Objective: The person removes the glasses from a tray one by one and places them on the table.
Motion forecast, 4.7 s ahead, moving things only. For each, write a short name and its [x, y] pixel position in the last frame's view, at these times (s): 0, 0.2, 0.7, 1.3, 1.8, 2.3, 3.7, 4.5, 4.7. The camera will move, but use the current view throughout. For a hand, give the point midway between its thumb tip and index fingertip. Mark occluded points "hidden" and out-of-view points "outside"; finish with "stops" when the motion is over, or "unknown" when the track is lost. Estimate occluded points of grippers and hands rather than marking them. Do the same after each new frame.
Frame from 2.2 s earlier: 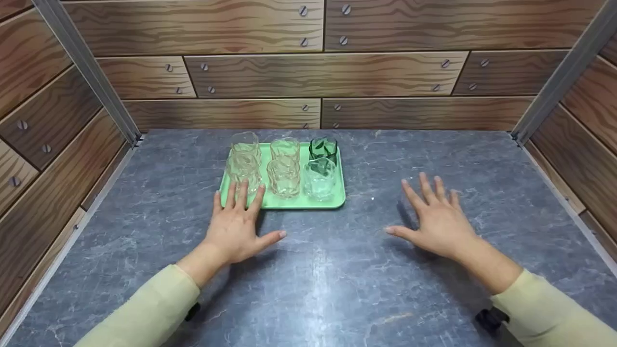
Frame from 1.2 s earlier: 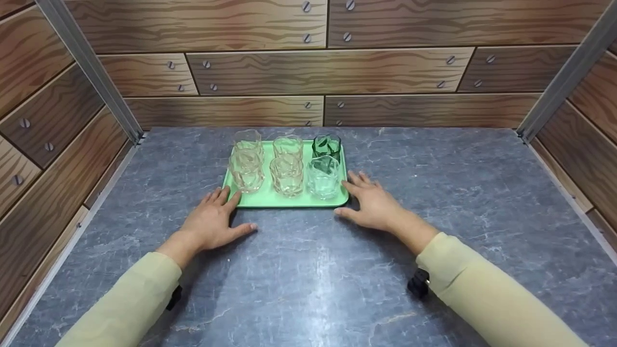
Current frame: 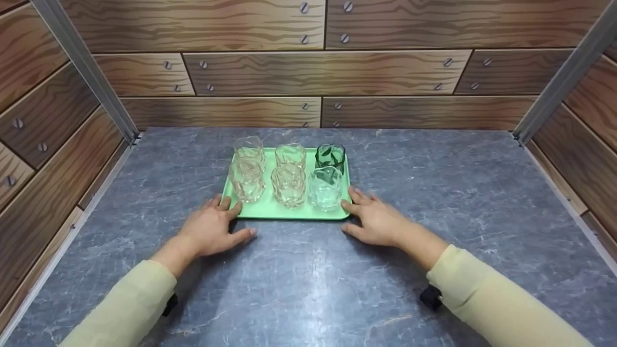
green plastic tray: [287, 185] [291, 192] [301, 207] [309, 219] [312, 226] stops
clear colorless glass: [326, 188] [331, 196] [342, 212] [351, 225] [356, 233] [356, 233] [357, 233] stops
dark smoky glass: [330, 160] [335, 167] [345, 181] [355, 192] [359, 198] stops
pink tinted glass: [288, 186] [293, 193] [302, 209] [310, 223] [314, 231] stops
pink tinted glass: [290, 159] [294, 165] [303, 179] [310, 190] [314, 196] stops
pale amber glass: [248, 182] [250, 189] [257, 203] [263, 216] [265, 225] stops
pale amber glass: [249, 153] [252, 160] [258, 171] [263, 183] [265, 190] stops
left hand: [259, 219] [262, 229] [268, 248] [273, 264] [277, 274] [261, 253] [261, 248] stops
right hand: [349, 217] [355, 226] [367, 246] [376, 260] [382, 268] [382, 267] [368, 227] [357, 228] [359, 230]

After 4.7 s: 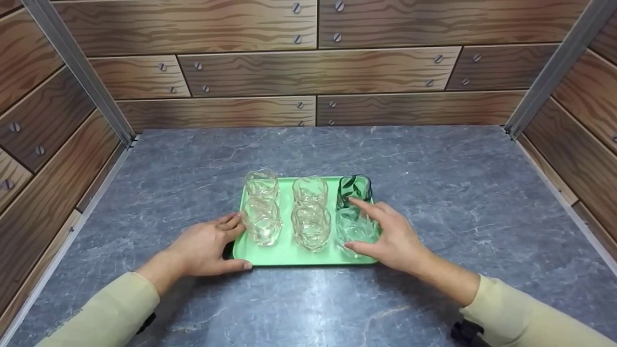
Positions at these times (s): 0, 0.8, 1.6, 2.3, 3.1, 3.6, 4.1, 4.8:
clear colorless glass: [357, 230] [408, 181] [402, 149] [388, 158] stops
right hand: [356, 225] [408, 179] [404, 142] [391, 150] [388, 153] [391, 152] [383, 151] [358, 184]

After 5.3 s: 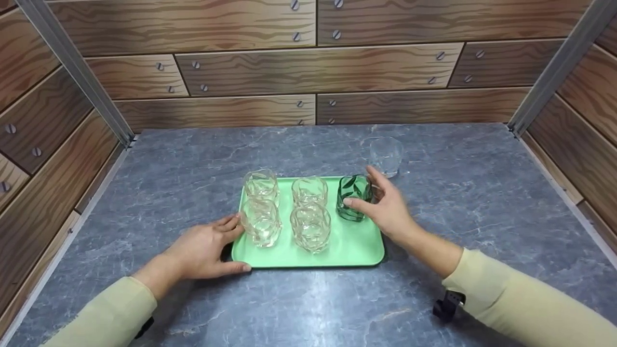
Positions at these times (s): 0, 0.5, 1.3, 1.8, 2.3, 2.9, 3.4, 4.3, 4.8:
dark smoky glass: [355, 198] [355, 197] [355, 197] [359, 195] [373, 178] [402, 160] [424, 148] [430, 154] [426, 159]
right hand: [365, 187] [362, 189] [361, 191] [364, 188] [377, 172] [406, 154] [429, 141] [437, 147] [433, 152]

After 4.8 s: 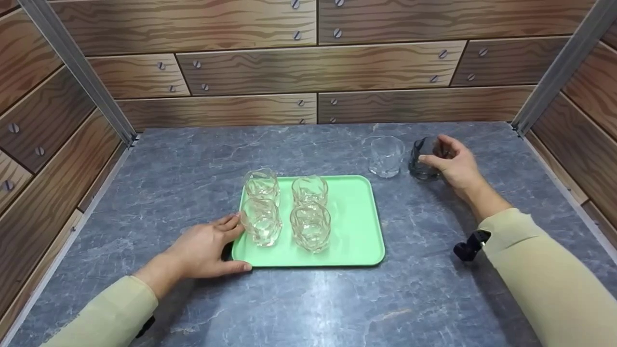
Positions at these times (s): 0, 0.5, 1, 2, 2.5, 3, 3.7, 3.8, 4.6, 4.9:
pink tinted glass: [310, 227] [310, 227] [310, 227] [310, 227] [310, 227] [312, 226] [312, 227] [312, 226] [325, 216] [344, 199]
right hand: [435, 151] [435, 152] [439, 148] [361, 189] [328, 215] [319, 219] [317, 221] [317, 221] [330, 211] [348, 194]

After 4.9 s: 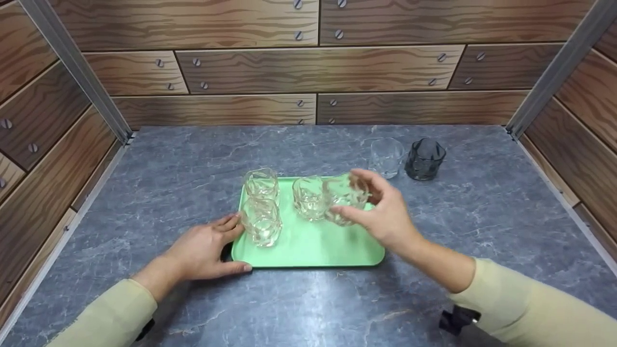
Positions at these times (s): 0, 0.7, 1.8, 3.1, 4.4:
pink tinted glass: [345, 200] [383, 177] [393, 181] stops
right hand: [350, 194] [390, 171] [399, 176] [397, 179] [388, 162]

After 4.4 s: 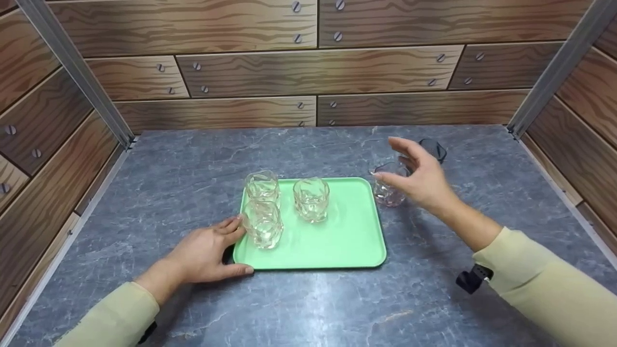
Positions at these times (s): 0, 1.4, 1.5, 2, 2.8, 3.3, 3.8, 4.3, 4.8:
pink tinted glass: [311, 200] [312, 199] [312, 199] [311, 200] [312, 203] [323, 200] [357, 182] [398, 165] [430, 163]
right hand: [389, 163] [320, 195] [320, 195] [318, 196] [317, 199] [328, 197] [361, 180] [402, 161] [436, 157]

